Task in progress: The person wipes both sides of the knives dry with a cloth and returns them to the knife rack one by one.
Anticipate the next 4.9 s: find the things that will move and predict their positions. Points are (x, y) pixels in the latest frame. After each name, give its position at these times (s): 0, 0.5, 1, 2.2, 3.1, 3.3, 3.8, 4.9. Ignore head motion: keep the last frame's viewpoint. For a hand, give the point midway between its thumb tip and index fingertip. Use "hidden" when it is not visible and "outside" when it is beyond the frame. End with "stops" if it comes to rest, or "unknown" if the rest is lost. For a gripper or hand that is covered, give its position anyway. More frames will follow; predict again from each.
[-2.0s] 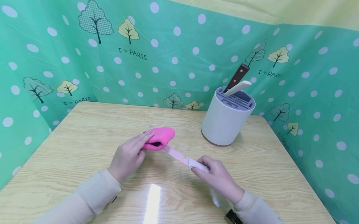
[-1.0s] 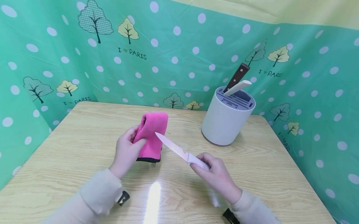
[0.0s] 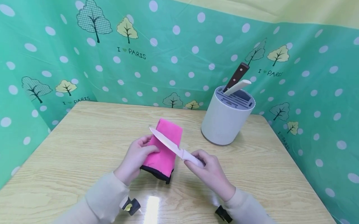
pink cloth with black trim: (164, 151) (170, 156) (172, 157) (167, 155) (156, 146) (157, 147) (161, 151) (168, 157)
left hand: (155, 143) (164, 148) (168, 147) (161, 145) (150, 139) (151, 140) (155, 143) (162, 147)

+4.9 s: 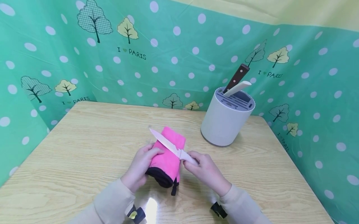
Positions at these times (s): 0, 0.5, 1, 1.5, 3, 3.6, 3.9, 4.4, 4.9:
pink cloth with black trim: (168, 157) (160, 152) (152, 145) (147, 141) (168, 147) (169, 149) (169, 152) (173, 161) (174, 168)
pale pink knife: (175, 151) (178, 152) (180, 154) (182, 155) (179, 141) (178, 145) (180, 140) (185, 133) (186, 132)
left hand: (162, 148) (154, 143) (146, 139) (139, 134) (164, 141) (166, 144) (167, 146) (170, 154) (171, 159)
right hand: (181, 162) (183, 165) (185, 166) (185, 168) (177, 150) (175, 151) (176, 147) (180, 141) (182, 138)

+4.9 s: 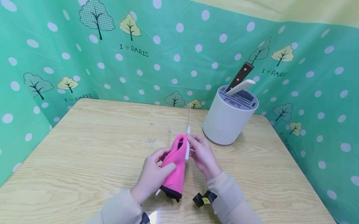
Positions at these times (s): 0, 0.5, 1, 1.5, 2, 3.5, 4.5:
pink cloth with black trim: (176, 167) (173, 160) (171, 157) (169, 154) (172, 159) (173, 154) (171, 150)
pale pink knife: (188, 131) (185, 134) (183, 136) (180, 141) (187, 132) (191, 129) (186, 134)
left hand: (173, 158) (170, 152) (168, 150) (166, 147) (169, 151) (168, 145) (166, 141)
right hand: (184, 136) (181, 143) (179, 146) (175, 151) (182, 141) (191, 137) (182, 137)

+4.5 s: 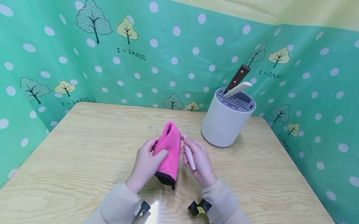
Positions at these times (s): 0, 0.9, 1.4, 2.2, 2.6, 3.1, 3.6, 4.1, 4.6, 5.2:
pink cloth with black trim: (169, 154) (170, 154) (176, 164) (181, 175) (180, 173) (176, 169) (173, 162) (168, 153) (169, 154) (176, 167)
pale pink knife: (184, 137) (178, 140) (183, 131) (191, 130) (189, 132) (185, 134) (181, 135) (176, 141) (178, 137) (184, 128)
left hand: (164, 145) (165, 146) (172, 156) (179, 166) (177, 163) (173, 159) (169, 152) (163, 145) (165, 146) (174, 156)
right hand: (180, 140) (175, 141) (181, 144) (188, 135) (185, 138) (181, 140) (177, 142) (172, 144) (174, 138) (180, 129)

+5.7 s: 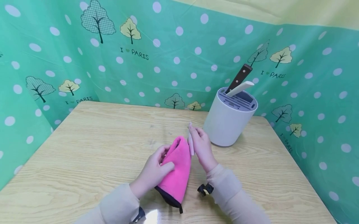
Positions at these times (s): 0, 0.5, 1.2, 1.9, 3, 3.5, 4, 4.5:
pink cloth with black trim: (176, 170) (169, 167) (151, 163) (142, 164) (139, 166) stops
pale pink knife: (190, 128) (197, 115) (214, 107) (242, 101) (269, 100) (274, 100) (266, 98) (255, 100)
left hand: (173, 157) (162, 152) (142, 150) (133, 151) (128, 155) stops
right hand: (186, 127) (197, 120) (219, 112) (252, 103) (281, 101) (289, 99) (277, 93) (259, 100)

